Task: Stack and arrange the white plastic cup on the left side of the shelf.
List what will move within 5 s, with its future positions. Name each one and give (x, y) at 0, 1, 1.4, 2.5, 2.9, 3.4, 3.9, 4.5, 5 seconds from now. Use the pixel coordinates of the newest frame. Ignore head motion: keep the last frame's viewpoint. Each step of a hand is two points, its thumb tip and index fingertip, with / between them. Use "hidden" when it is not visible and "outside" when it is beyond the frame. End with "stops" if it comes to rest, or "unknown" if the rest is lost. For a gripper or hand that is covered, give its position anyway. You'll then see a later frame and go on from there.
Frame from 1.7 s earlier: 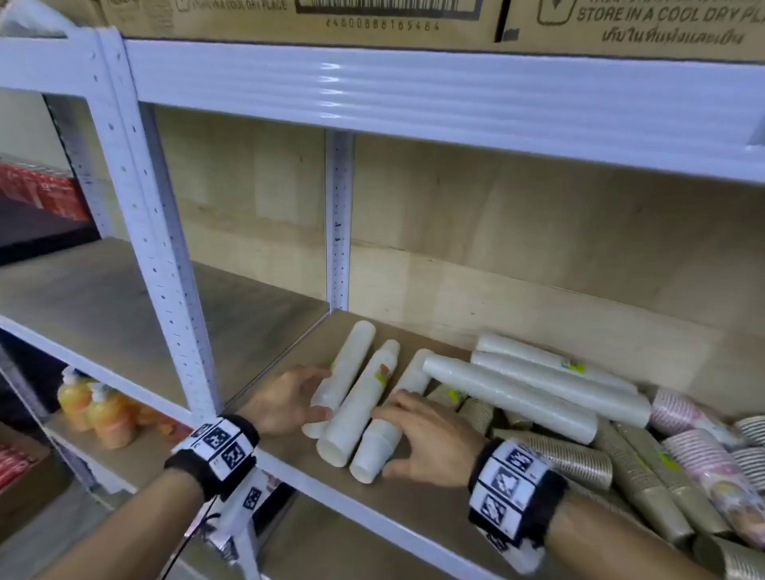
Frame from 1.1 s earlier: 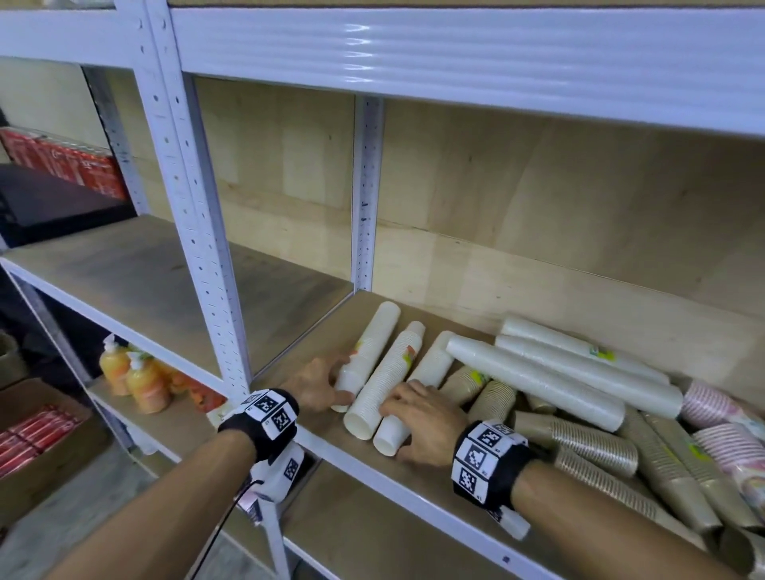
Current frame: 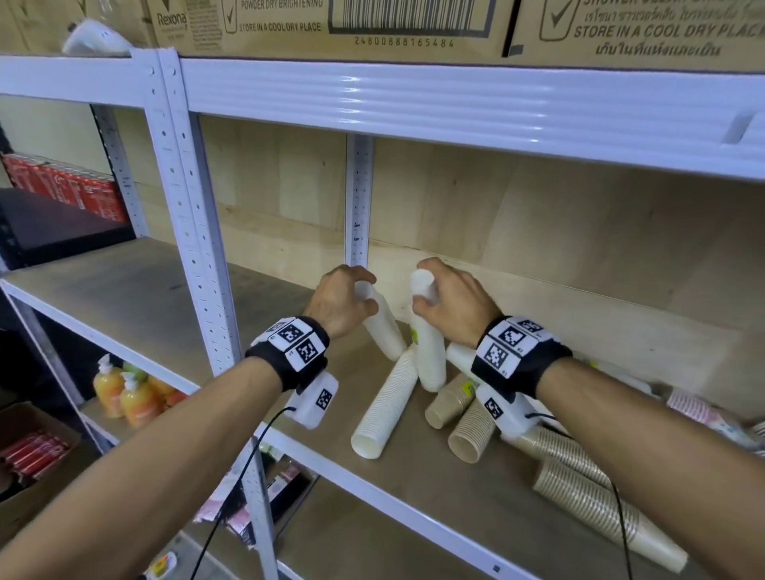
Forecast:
white plastic cup stack: (380, 323) (359, 287) (360, 283) (360, 286) (361, 286) (360, 285) (365, 311) stops
white plastic cup stack: (428, 331) (384, 291) (385, 295) (382, 297) (383, 297) (384, 298) (387, 304) stops
white plastic cup stack: (386, 404) (386, 404) (386, 404) (386, 404) (386, 404) (386, 404) (386, 404) (407, 405) (405, 405)
white plastic cup stack: (502, 385) (502, 385) (502, 385) (502, 385) (502, 385) (502, 385) (502, 385) (520, 387) (517, 388)
left hand: (371, 303)/(374, 279) (366, 248)/(366, 234) (372, 246)/(368, 235) (371, 244)/(367, 237) (374, 244)/(368, 238) (375, 237)/(369, 225) (438, 268)/(431, 259) (423, 399)/(407, 365) (419, 412)/(404, 369)
right hand: (418, 296)/(418, 267) (383, 248)/(391, 233) (378, 251)/(387, 237) (381, 254)/(382, 238) (381, 253)/(385, 236) (381, 252)/(391, 230) (433, 290)/(443, 264) (491, 391)/(493, 355) (505, 392)/(495, 359)

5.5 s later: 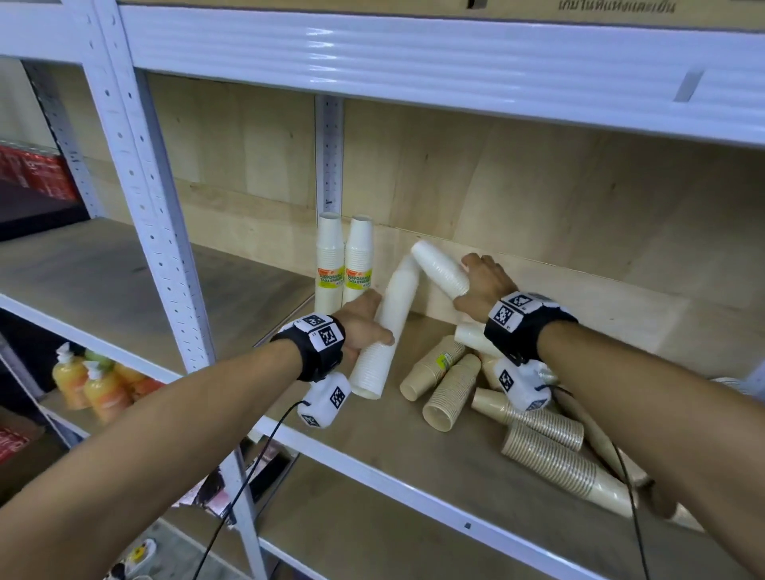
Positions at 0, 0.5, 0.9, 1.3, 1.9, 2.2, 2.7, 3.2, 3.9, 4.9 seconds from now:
white plastic cup stack: (386, 326) (362, 271) (351, 306) (349, 308) (354, 310) (353, 312) (353, 314) (352, 313) (356, 314) (317, 296)
white plastic cup stack: (472, 299) (402, 268) (380, 309) (380, 309) (384, 312) (384, 313) (382, 315) (387, 316) (388, 317) (350, 298)
left hand: (392, 341)/(381, 299) (371, 312)/(359, 271) (357, 342)/(347, 300) (361, 301)/(345, 270) (376, 239)/(367, 235) (374, 238)/(362, 232) (375, 243)/(368, 238) (366, 248)/(367, 240) (373, 250)/(369, 240) (327, 234)/(332, 228)
right hand: (457, 302)/(465, 267) (387, 262)/(414, 240) (371, 309)/(391, 285) (371, 277)/(391, 258) (380, 245)/(392, 243) (375, 245)/(395, 238) (380, 247)/(391, 240) (384, 253)/(390, 246) (385, 248)/(393, 239) (353, 233)/(358, 231)

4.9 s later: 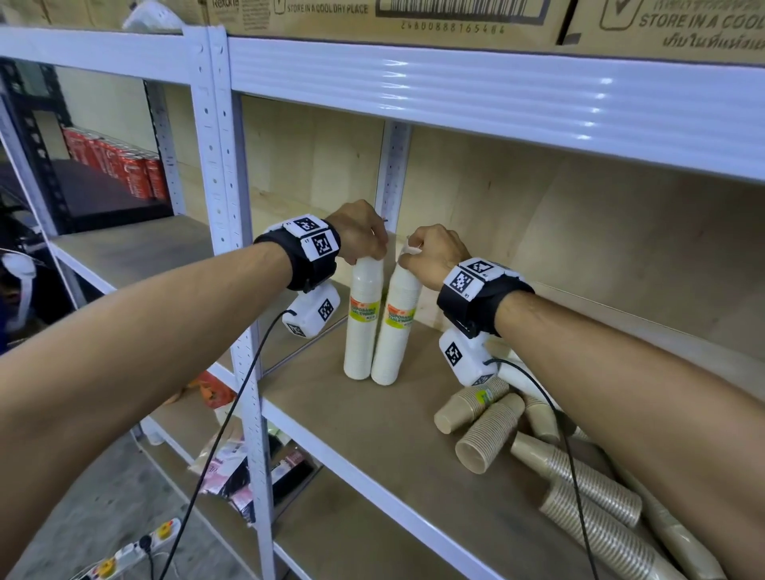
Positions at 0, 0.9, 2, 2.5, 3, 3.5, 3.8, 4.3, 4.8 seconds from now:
white plastic cup stack: (396, 318) (416, 303) stops
white plastic cup stack: (596, 409) (596, 409) (602, 403) (594, 406) (603, 397) (634, 360) (592, 312) (431, 317) (385, 351)
white plastic cup stack: (601, 382) (601, 382) (602, 377) (591, 377) (613, 374) (646, 350) (670, 323) (523, 330) (430, 367)
left hand: (381, 252)/(386, 247) (441, 211)/(439, 202) (530, 384)/(536, 359) (514, 388)/(525, 367) (532, 373)/(535, 349) (591, 305)/(598, 288) (561, 248)/(573, 231) (448, 240)/(461, 226) (400, 285)/(414, 269)
right hand: (407, 255)/(411, 252) (480, 249)/(485, 239) (649, 404)/(661, 386) (641, 419)/(639, 402) (670, 411)/(671, 389) (698, 337)/(703, 320) (671, 262)/(670, 236) (522, 236)/(519, 219) (431, 286)/(431, 265)

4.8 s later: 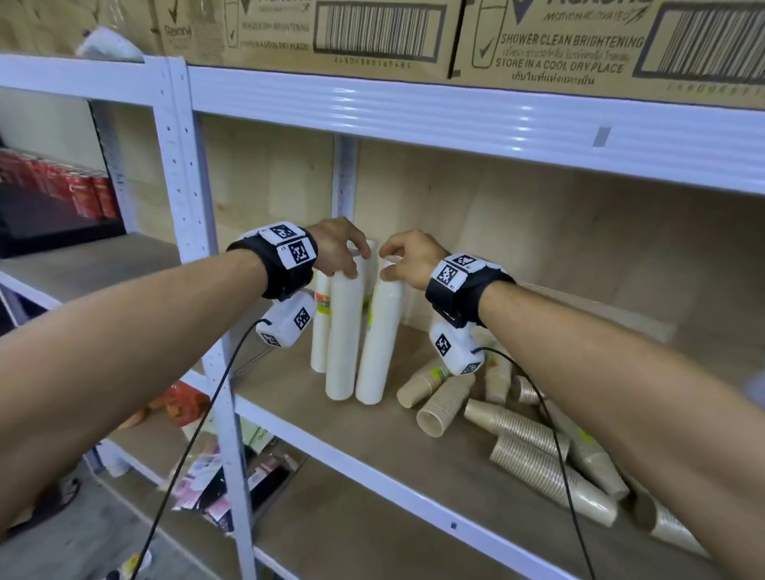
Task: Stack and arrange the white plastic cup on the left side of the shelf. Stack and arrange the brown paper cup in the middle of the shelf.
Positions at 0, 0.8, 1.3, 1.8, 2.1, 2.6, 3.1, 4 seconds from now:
white plastic cup stack: (344, 328) (341, 336) (338, 333) (341, 332) (340, 332) (341, 329) (314, 318) (309, 303)
white plastic cup stack: (380, 332) (371, 338) (369, 338) (373, 335) (372, 333) (370, 332) (343, 321) (344, 310)
left hand: (355, 275)/(367, 261) (360, 271)/(361, 259) (356, 273)/(356, 254) (358, 273)/(362, 263) (362, 274)/(359, 262) (358, 271)/(360, 260) (329, 259)/(332, 249) (344, 222)/(343, 212)
right hand: (382, 274)/(381, 257) (370, 278)/(376, 258) (372, 276)/(383, 264) (375, 277)/(384, 269) (373, 274)/(377, 268) (370, 274)/(371, 265) (346, 267)/(349, 258) (350, 251)/(361, 241)

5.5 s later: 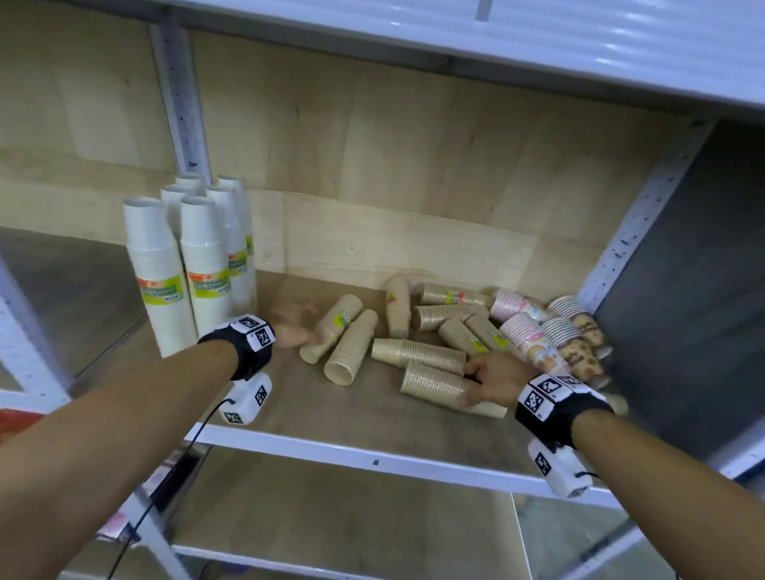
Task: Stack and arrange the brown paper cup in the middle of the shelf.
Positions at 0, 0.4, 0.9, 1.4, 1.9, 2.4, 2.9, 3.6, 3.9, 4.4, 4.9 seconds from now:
brown paper cup stack: (330, 328) (332, 328) (333, 309) (333, 287) (309, 264) (301, 268) (304, 265) stops
brown paper cup stack: (452, 391) (452, 392) (437, 360) (399, 291) (346, 258) (327, 266) (329, 259) (328, 256) (329, 263) stops
left hand: (326, 338)/(316, 312) (319, 350)/(321, 319) (315, 316)/(315, 293) (332, 255)/(329, 243) (307, 240)/(311, 228) (293, 252)/(304, 240) (294, 255)/(303, 239) (291, 253)/(305, 235) (304, 242)/(308, 211) (360, 276)/(356, 241) (363, 336)/(349, 300)
right hand: (456, 402)/(464, 375) (458, 409)/(464, 375) (443, 357)/(448, 335) (398, 283)/(402, 260) (337, 262)/(344, 236) (315, 271)/(325, 248) (323, 255)/(330, 246) (321, 253)/(327, 241) (331, 250)/(339, 230) (360, 281)/(368, 258) (385, 352)/(397, 328)

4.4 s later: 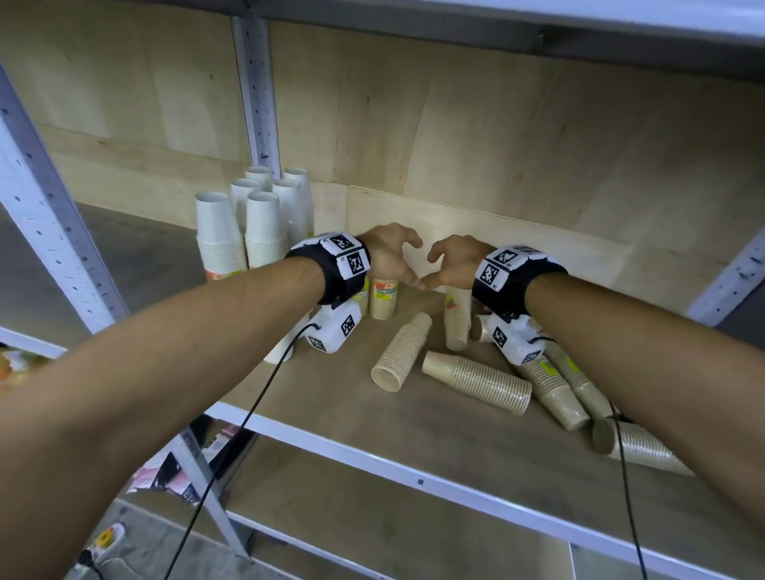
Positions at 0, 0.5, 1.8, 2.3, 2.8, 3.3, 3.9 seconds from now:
brown paper cup stack: (402, 352) (401, 352) (402, 314) (408, 317) (408, 322) stops
brown paper cup stack: (477, 381) (475, 381) (469, 324) (443, 327) stops
left hand: (420, 281)/(418, 242) (417, 344)/(406, 302) (402, 336)/(403, 314) (413, 346)/(414, 299) (432, 303)/(420, 283) (433, 293)/(418, 287) (425, 290)/(425, 285)
right hand: (419, 286)/(430, 260) (440, 364)/(455, 338) (447, 321)/(464, 304) (433, 326)/(449, 301) (429, 287)/(447, 286) (434, 290)/(451, 291) (438, 296)/(450, 291)

